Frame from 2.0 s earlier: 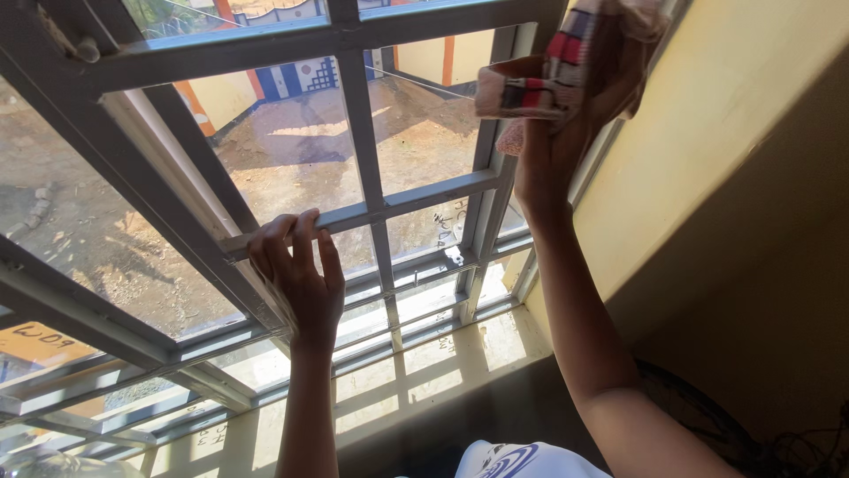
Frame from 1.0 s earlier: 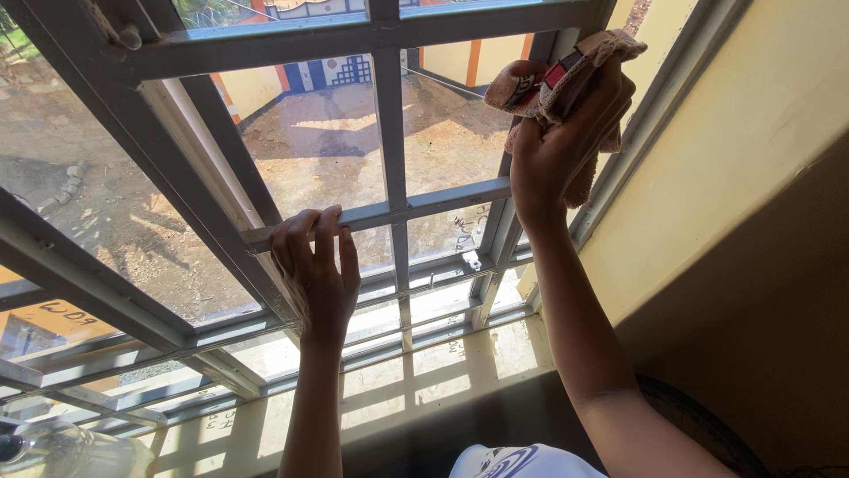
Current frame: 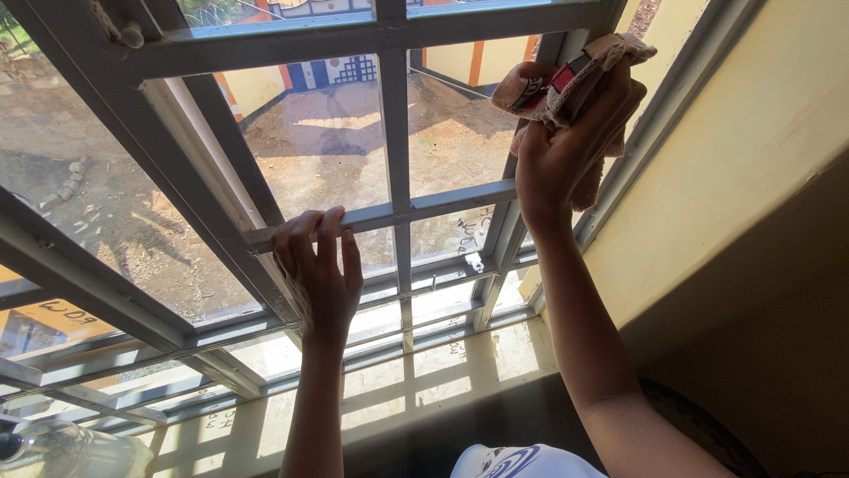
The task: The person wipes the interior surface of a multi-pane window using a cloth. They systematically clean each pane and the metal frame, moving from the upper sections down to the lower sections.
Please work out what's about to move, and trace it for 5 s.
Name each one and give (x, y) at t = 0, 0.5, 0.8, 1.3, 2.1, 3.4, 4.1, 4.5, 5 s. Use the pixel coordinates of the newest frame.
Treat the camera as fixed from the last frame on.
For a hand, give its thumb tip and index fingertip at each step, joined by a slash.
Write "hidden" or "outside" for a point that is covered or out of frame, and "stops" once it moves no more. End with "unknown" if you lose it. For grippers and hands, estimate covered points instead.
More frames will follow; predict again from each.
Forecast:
pink patterned cloth: (570, 86) (572, 85) (568, 92) (567, 92) (566, 96) (562, 106) (558, 114) (554, 125) (550, 135)
right hand: (543, 129)/(616, 71) (541, 131)/(611, 72) (539, 135)/(607, 78) (540, 138)/(606, 80) (540, 135)/(606, 84) (539, 144)/(600, 91) (537, 150)/(594, 98) (536, 157)/(590, 106) (533, 158)/(584, 115)

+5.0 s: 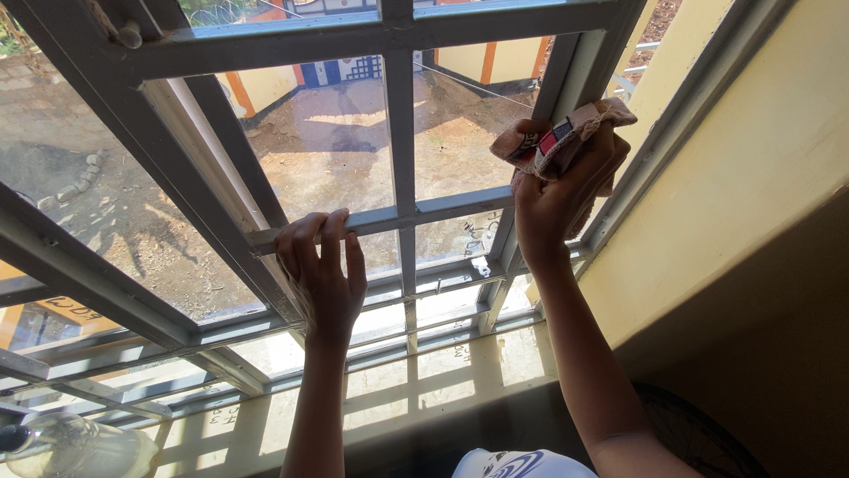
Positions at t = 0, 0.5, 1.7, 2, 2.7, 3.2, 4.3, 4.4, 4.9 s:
right hand: (543, 164)/(597, 123) (540, 169)/(591, 132) (534, 173)/(588, 136) (536, 170)/(590, 139) (535, 175)/(587, 139) stops

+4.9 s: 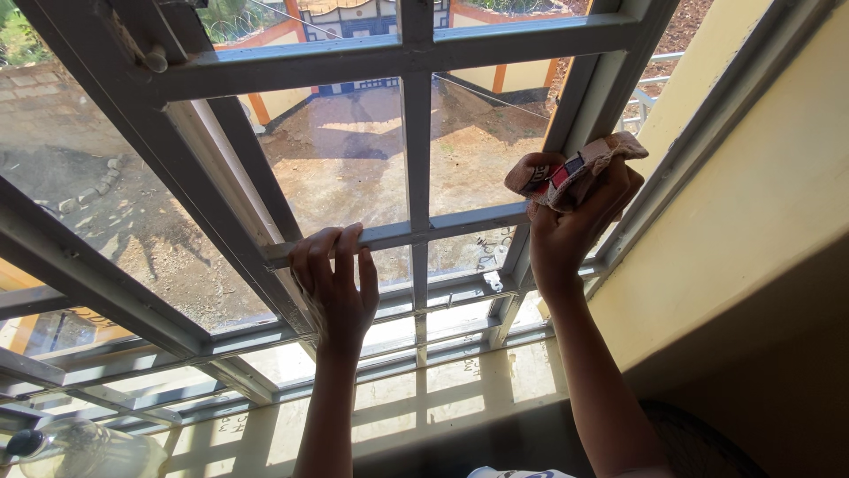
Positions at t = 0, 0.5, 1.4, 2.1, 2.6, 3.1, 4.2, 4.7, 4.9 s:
pink patterned cloth: (573, 173) (572, 172) (518, 149) (518, 123) (497, 182) (494, 201) (492, 216) (454, 267) (441, 287)
right hand: (551, 195)/(605, 155) (552, 193)/(604, 156) (442, 196)/(449, 143) (449, 167)/(478, 99) (445, 211)/(437, 195) (455, 232)/(442, 222) (453, 234)/(445, 229) (468, 273)/(445, 268) (465, 257)/(443, 257)

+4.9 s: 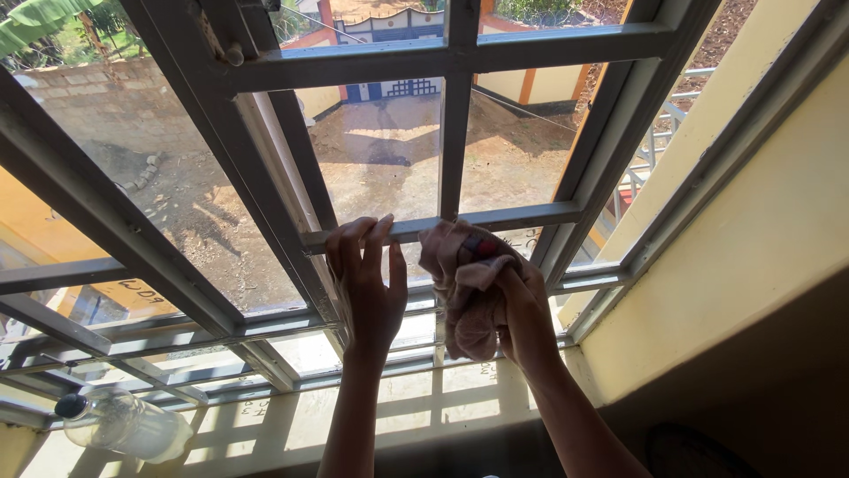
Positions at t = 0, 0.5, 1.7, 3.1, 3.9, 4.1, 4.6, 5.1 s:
pink patterned cloth: (470, 284) (459, 290) (474, 305) (426, 317) (481, 306) (468, 307) (446, 314) (421, 332)
left hand: (396, 246)/(389, 223) (455, 295)/(420, 250) (464, 311)/(463, 298) (387, 301)/(410, 285) (423, 298)/(419, 286) (451, 319)/(440, 284) (432, 309)/(449, 323) (382, 305)/(406, 312)
right hand: (495, 256)/(473, 256) (502, 271)/(481, 284) (465, 274)/(471, 275) (456, 316)/(442, 297) (545, 259)/(517, 254) (506, 283)/(486, 264) (449, 310)/(435, 289) (436, 303)/(426, 285)

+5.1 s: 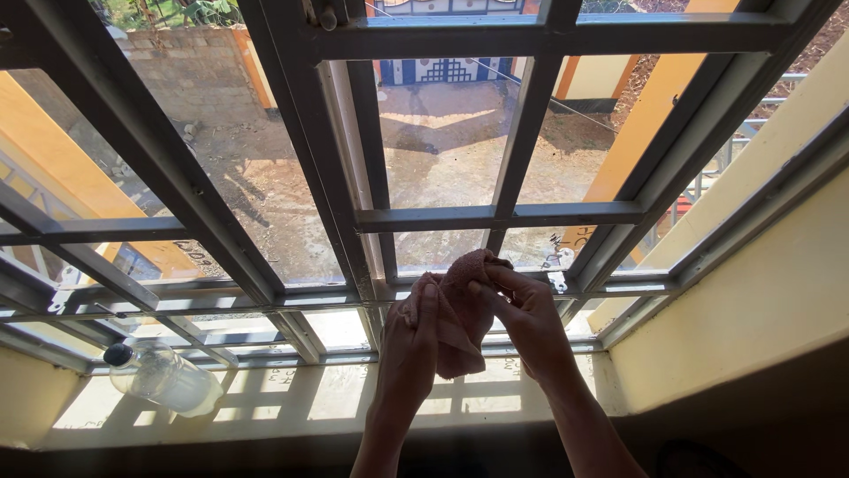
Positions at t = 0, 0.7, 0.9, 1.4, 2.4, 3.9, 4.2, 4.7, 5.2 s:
pink patterned cloth: (459, 316) (451, 300) (448, 295) (439, 291) (455, 339) (474, 324) (482, 338) (483, 333) (460, 332)
left hand: (425, 285)/(443, 296) (371, 291)/(378, 274) (362, 293)/(377, 270) (343, 294)/(358, 264) (421, 300)/(464, 285) (399, 296)/(412, 284) (492, 352)/(485, 280) (473, 315)/(469, 259) (399, 289)/(411, 225)
right hand: (477, 289)/(467, 270) (517, 277)/(509, 259) (521, 280)/(517, 261) (540, 279)/(543, 262) (490, 320)/(501, 255) (549, 291)/(543, 291) (520, 298)/(504, 275) (523, 294)/(515, 272) (476, 352)/(461, 367)

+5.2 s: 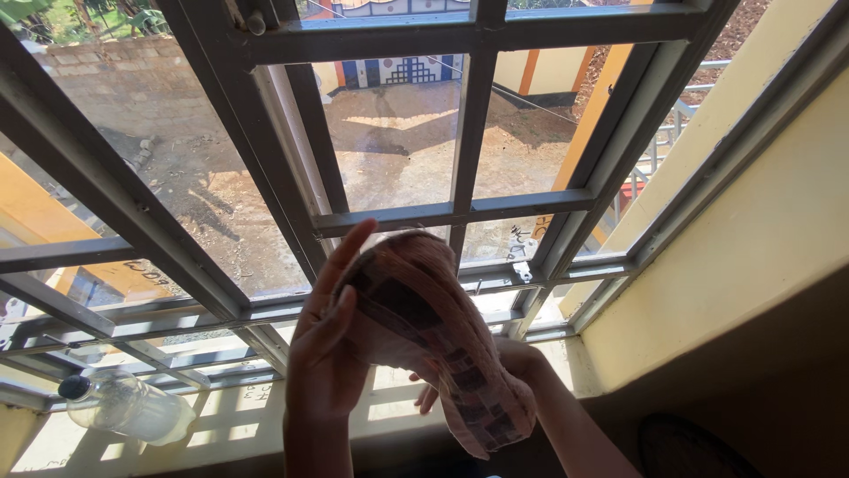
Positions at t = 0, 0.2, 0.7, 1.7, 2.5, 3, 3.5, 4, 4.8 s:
pink patterned cloth: (431, 332) (417, 337) (442, 313) (799, 53) outside outside outside outside outside
left hand: (357, 295)/(368, 229) (341, 297)/(337, 228) (486, 409)/(496, 349) (446, 104)/(417, 35) (470, 44)/(441, 19) (459, 46)/(444, 34) (451, 44)/(440, 25) (448, 50)/(435, 28) outside
right hand: (453, 349)/(440, 366) (435, 353)/(412, 369) (509, 295)/(450, 300) (789, 77)/(771, 17) outside outside outside unknown

